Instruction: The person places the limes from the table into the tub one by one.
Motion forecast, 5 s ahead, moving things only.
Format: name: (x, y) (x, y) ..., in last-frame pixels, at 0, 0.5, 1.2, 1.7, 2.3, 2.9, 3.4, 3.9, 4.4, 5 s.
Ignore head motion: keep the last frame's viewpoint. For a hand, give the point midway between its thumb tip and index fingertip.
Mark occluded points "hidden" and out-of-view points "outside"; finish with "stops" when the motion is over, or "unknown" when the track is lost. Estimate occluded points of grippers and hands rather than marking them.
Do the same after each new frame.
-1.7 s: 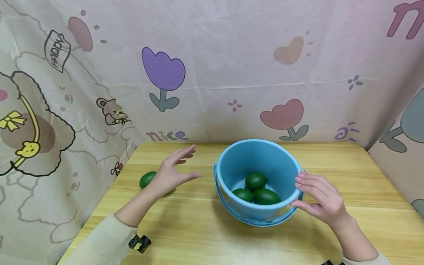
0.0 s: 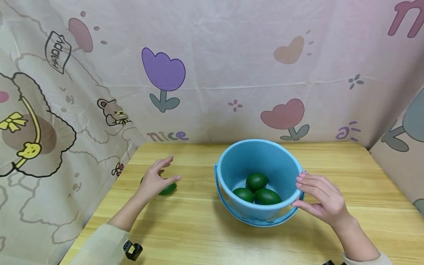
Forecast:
green lime: (167, 188) (167, 188) (167, 188) (167, 186) (167, 187) (168, 187) (169, 187) (174, 187) (177, 187) (182, 188)
left hand: (172, 167) (168, 170) (165, 176) (166, 183) (165, 187) (166, 188) (168, 188) (173, 187) (176, 187) (182, 189)

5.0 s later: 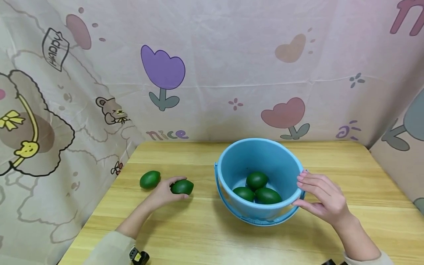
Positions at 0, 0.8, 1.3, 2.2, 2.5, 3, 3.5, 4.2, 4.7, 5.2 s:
green lime: (182, 188) (182, 184) (181, 181) (187, 179) (190, 177) (195, 173) (201, 168) (217, 163) (229, 162) (240, 164)
left hand: (182, 188) (183, 185) (182, 181) (190, 179) (193, 178) (198, 173) (204, 169) (220, 165) (234, 164) (244, 167)

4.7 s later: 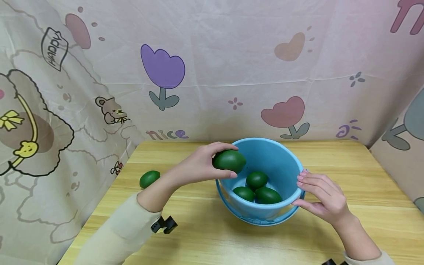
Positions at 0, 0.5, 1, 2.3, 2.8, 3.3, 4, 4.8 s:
green lime: (229, 162) (240, 164) (255, 202) stops
left hand: (234, 164) (244, 167) (246, 164) (218, 155) (206, 151) (194, 148) (180, 147) (160, 143)

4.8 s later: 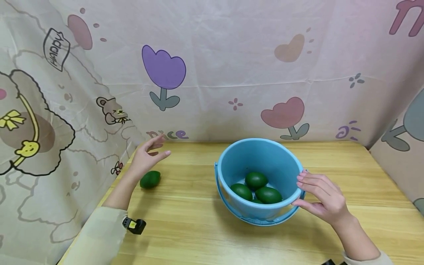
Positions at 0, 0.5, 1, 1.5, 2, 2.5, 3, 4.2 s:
left hand: (160, 143) (152, 145) (145, 152) (144, 160) (145, 166) (146, 172) (149, 177) (152, 175)

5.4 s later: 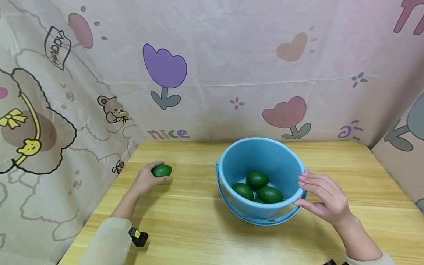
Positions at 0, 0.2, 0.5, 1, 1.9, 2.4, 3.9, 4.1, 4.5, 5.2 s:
green lime: (162, 172) (165, 172) (168, 172) (172, 167) (177, 167) (180, 164) (209, 157) (215, 157) (227, 158) (240, 159)
left hand: (160, 170) (164, 171) (167, 171) (172, 167) (180, 166) (183, 165) (212, 159) (219, 159) (231, 160) (245, 162)

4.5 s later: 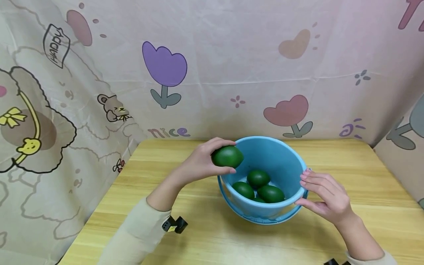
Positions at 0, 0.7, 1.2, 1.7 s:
green lime: (227, 158) (240, 159) (248, 192) (248, 192)
left hand: (232, 159) (246, 161) (242, 161) (238, 162)

